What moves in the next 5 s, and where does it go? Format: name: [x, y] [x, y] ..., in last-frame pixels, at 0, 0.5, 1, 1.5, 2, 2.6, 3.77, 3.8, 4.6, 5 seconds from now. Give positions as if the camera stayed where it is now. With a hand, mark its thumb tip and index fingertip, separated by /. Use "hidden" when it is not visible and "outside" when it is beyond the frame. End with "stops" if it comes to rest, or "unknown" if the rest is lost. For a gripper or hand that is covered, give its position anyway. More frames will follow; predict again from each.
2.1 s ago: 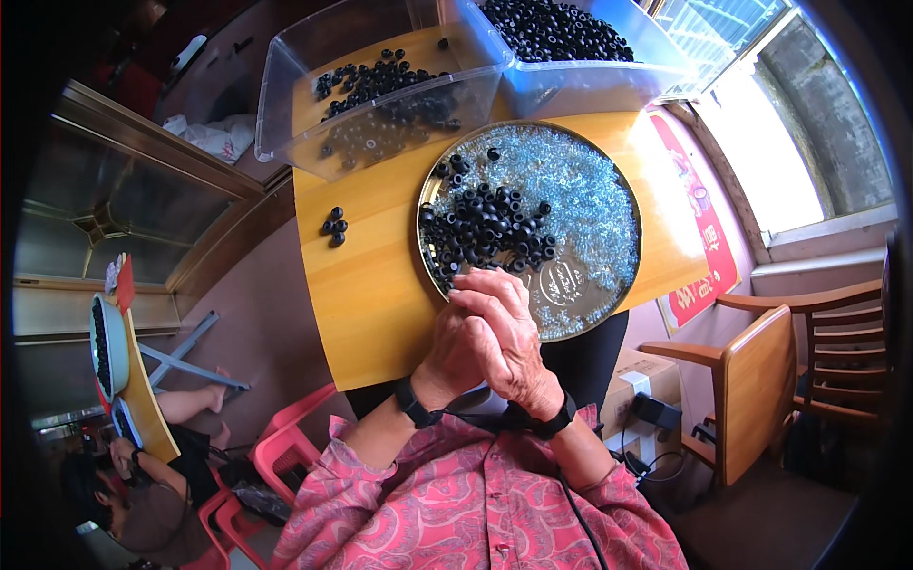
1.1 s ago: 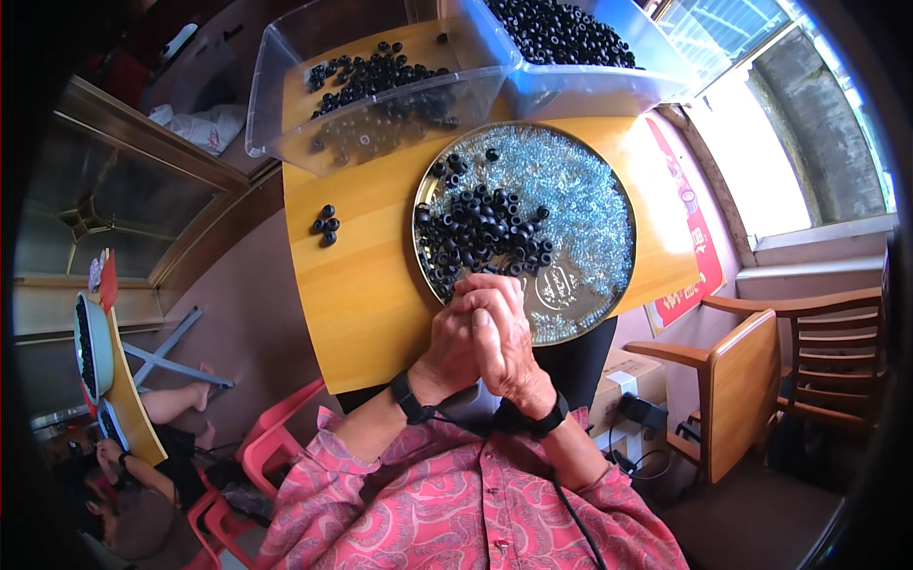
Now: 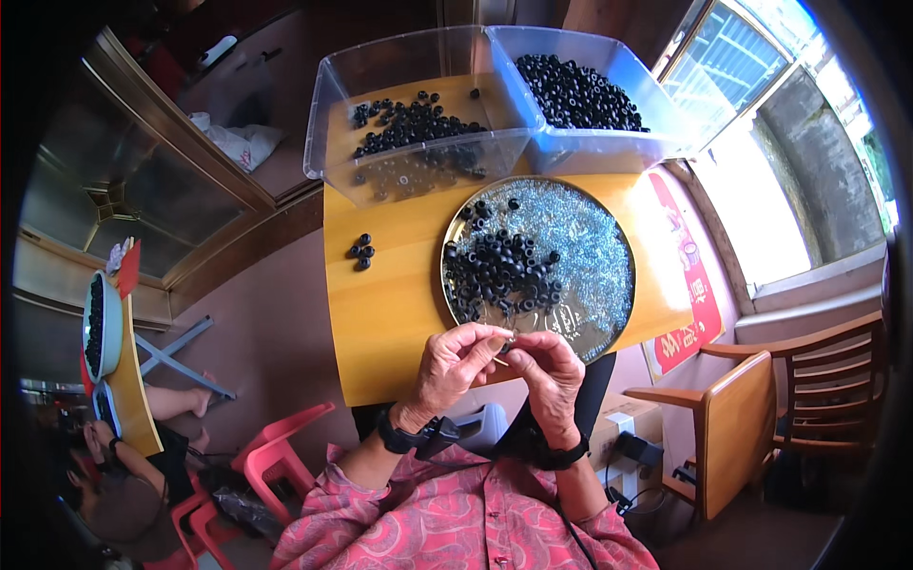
black plastic bead: [505, 346] [423, 146] hidden hidden hidden hidden hidden hidden hidden hidden
black plastic bead: hidden hidden hidden hidden [475, 326] hidden [519, 306] [525, 309] [518, 353] [513, 361]
left hand: [495, 338]/[505, 335] [406, 138]/[426, 144] [482, 300]/[484, 294] [503, 315]/[500, 310] [467, 318]/[476, 312] [477, 330]/[483, 322] [525, 314]/[521, 305] [525, 316]/[524, 305] [502, 352]/[517, 338] [498, 353]/[515, 343]
right hand: [511, 354]/[519, 342] [538, 338]/[542, 329] [527, 337]/[533, 329] [525, 339]/[532, 333] [515, 343]/[517, 336] [496, 342]/[502, 339] [547, 346]/[551, 338] [547, 346]/[551, 338] [541, 366]/[546, 358] [531, 368]/[535, 358]

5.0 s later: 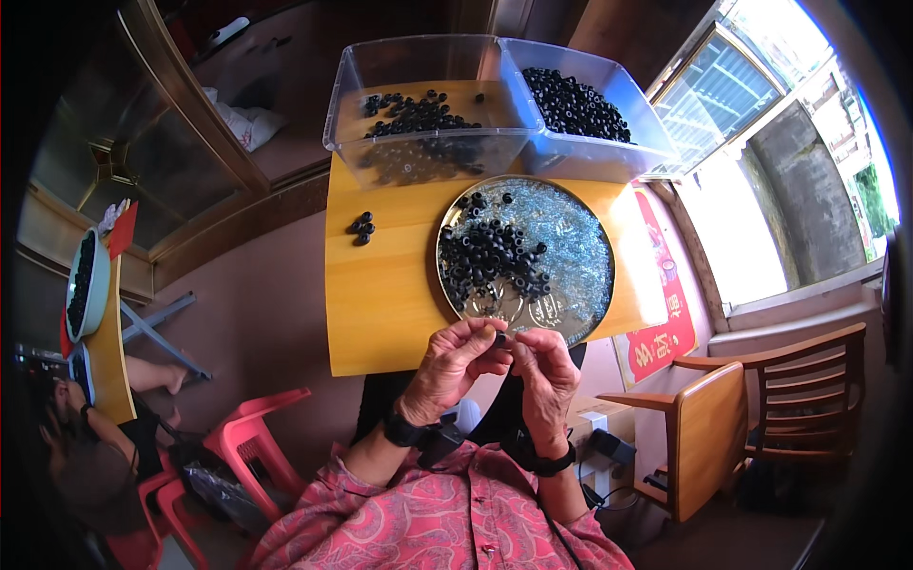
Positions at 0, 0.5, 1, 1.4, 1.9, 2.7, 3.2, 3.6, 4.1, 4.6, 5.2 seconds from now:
black plastic bead: [499, 339] [498, 345] [489, 356] [479, 351] [473, 342] [464, 329] [485, 327] [495, 327] [497, 331] stops
left hand: [485, 331]/[501, 323] [486, 340]/[497, 336] [482, 349]/[493, 352] [467, 340]/[485, 337] [454, 337]/[469, 330] [454, 330]/[465, 322] [471, 323]/[488, 314] [479, 323]/[498, 315] [484, 321]/[500, 320] [488, 325]/[500, 323] [491, 329]/[501, 325]
right hand: [515, 347]/[520, 337] [502, 354]/[508, 343] [496, 363]/[500, 357] [600, 345]/[596, 341] [554, 309]/[552, 309] [500, 329]/[498, 308] [516, 330]/[509, 316] [518, 338]/[518, 323] [506, 345]/[511, 327] stops

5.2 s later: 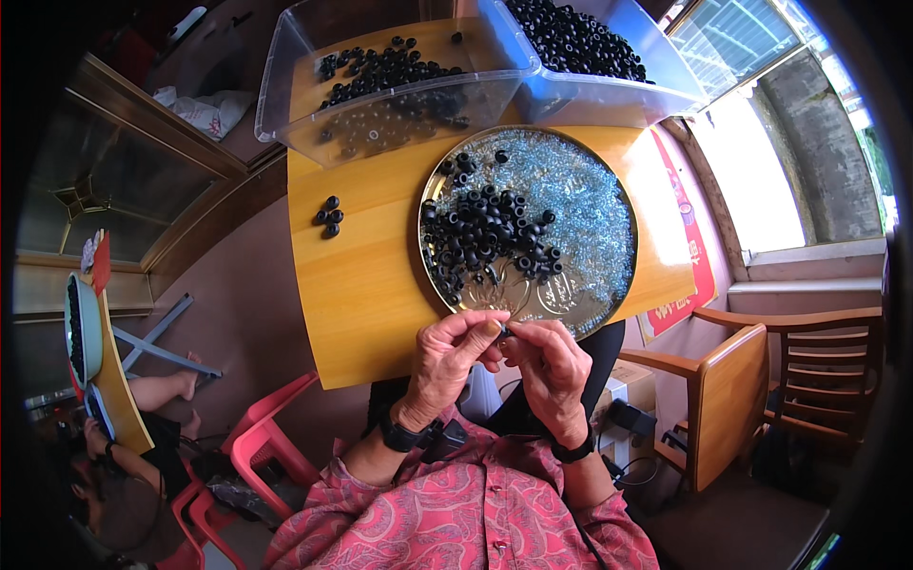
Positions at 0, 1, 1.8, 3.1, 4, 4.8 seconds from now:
black plastic bead: [502, 332] [504, 331] hidden hidden [502, 300] hidden
left hand: [492, 324]/[505, 315] [497, 329]/[508, 314] [498, 297]/[504, 286] [508, 323]/[508, 307] [498, 295]/[504, 282] [389, 69]/[393, 73]
right hand: [512, 342]/[517, 326] [513, 343]/[519, 325] [511, 307]/[514, 300] [501, 307]/[486, 301] [504, 314]/[515, 302] [566, 306]/[569, 303]

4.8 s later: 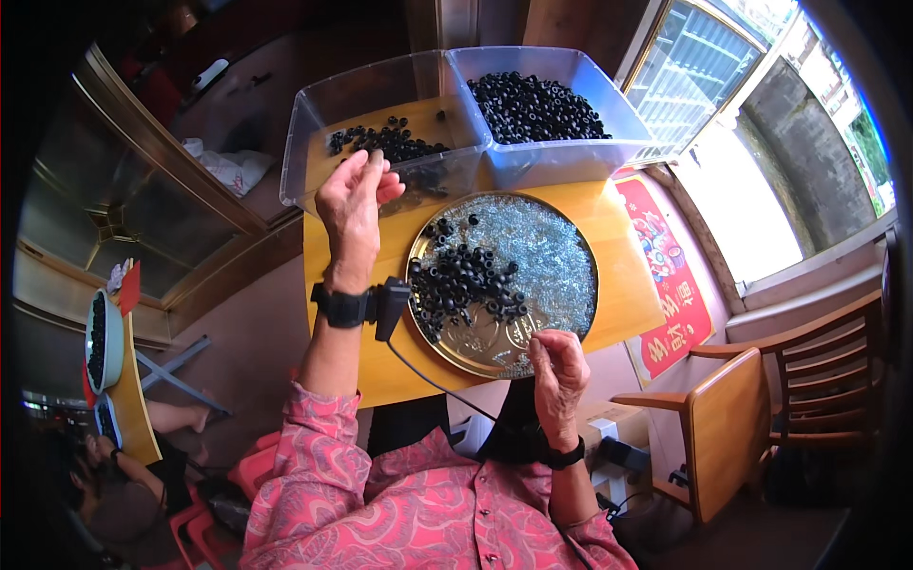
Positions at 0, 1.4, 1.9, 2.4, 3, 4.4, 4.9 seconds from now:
left hand: [380, 153]/[385, 155] [463, 340]/[474, 339] [467, 350]/[478, 350] [456, 346]/[474, 347] [451, 345]/[469, 346] [445, 349]/[461, 347] [441, 351]/[457, 349]
right hand: [535, 344]/[537, 340] [543, 338]/[544, 323] [535, 334]/[535, 320] [520, 318]/[522, 311] [520, 317]/[520, 307] [506, 321]/[507, 311] [500, 325]/[502, 313]

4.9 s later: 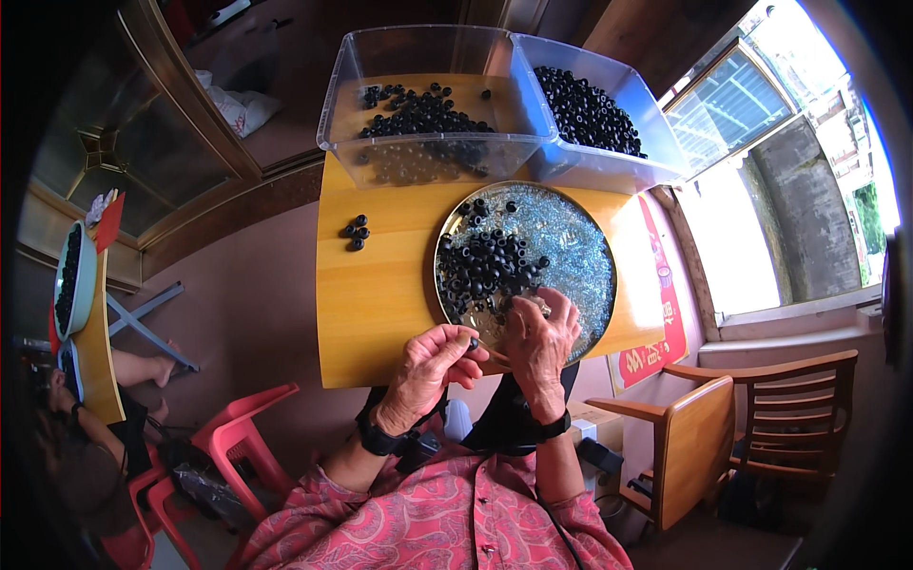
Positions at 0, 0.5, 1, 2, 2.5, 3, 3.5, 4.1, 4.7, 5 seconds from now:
black plastic bead: [474, 343] [471, 341] [471, 343] [476, 357] [477, 357] [470, 354] [480, 348] [491, 349] stops
left hand: [460, 335]/[474, 334] [458, 332]/[474, 330] [459, 335]/[473, 332] [466, 347]/[483, 351] [465, 348]/[479, 349] [459, 342]/[472, 343] [467, 337]/[484, 336] [476, 338]/[492, 338] stops
right hand: [516, 316]/[520, 304] [505, 342]/[509, 336] [488, 357]/[491, 350] [484, 361]/[488, 361] [485, 360]/[492, 359] [506, 326]/[508, 315] [505, 348]/[505, 327] [506, 361]/[510, 343] [503, 361]/[508, 345] [499, 363]/[506, 346]

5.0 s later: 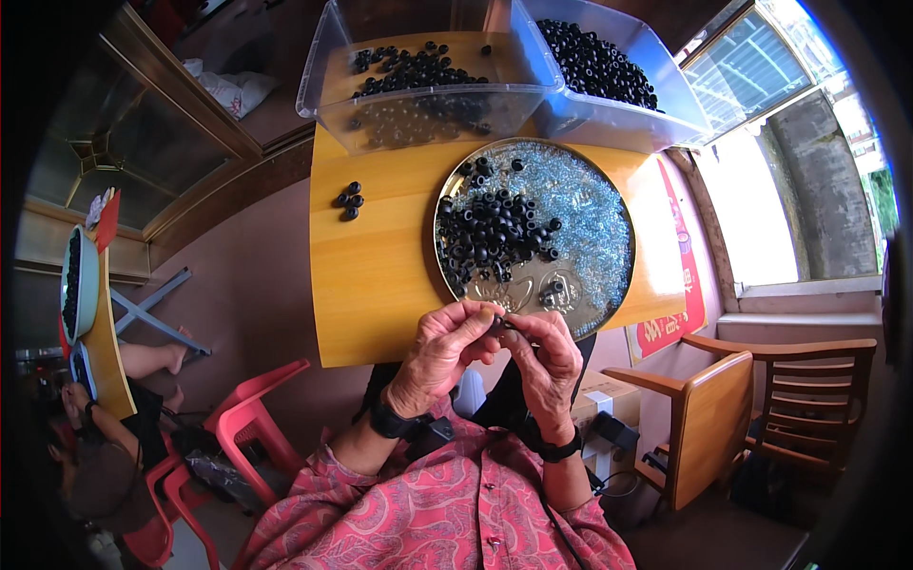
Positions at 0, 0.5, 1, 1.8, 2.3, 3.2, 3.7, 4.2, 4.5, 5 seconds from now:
left hand: [483, 311]/[499, 310] [483, 314]/[497, 311] [483, 316]/[495, 312] [501, 295]/[505, 292] [504, 286]/[509, 278] [507, 314]/[518, 281] [516, 327]/[520, 302] [532, 314]/[547, 306] [526, 326]/[533, 304] [523, 318]/[526, 302]
right hand: [506, 336]/[514, 318] [504, 337]/[510, 319] [500, 338]/[508, 320] [511, 313]/[513, 299] [512, 298]/[512, 294] [517, 302]/[518, 304] [504, 307]/[484, 283] [501, 303]/[484, 300] stops

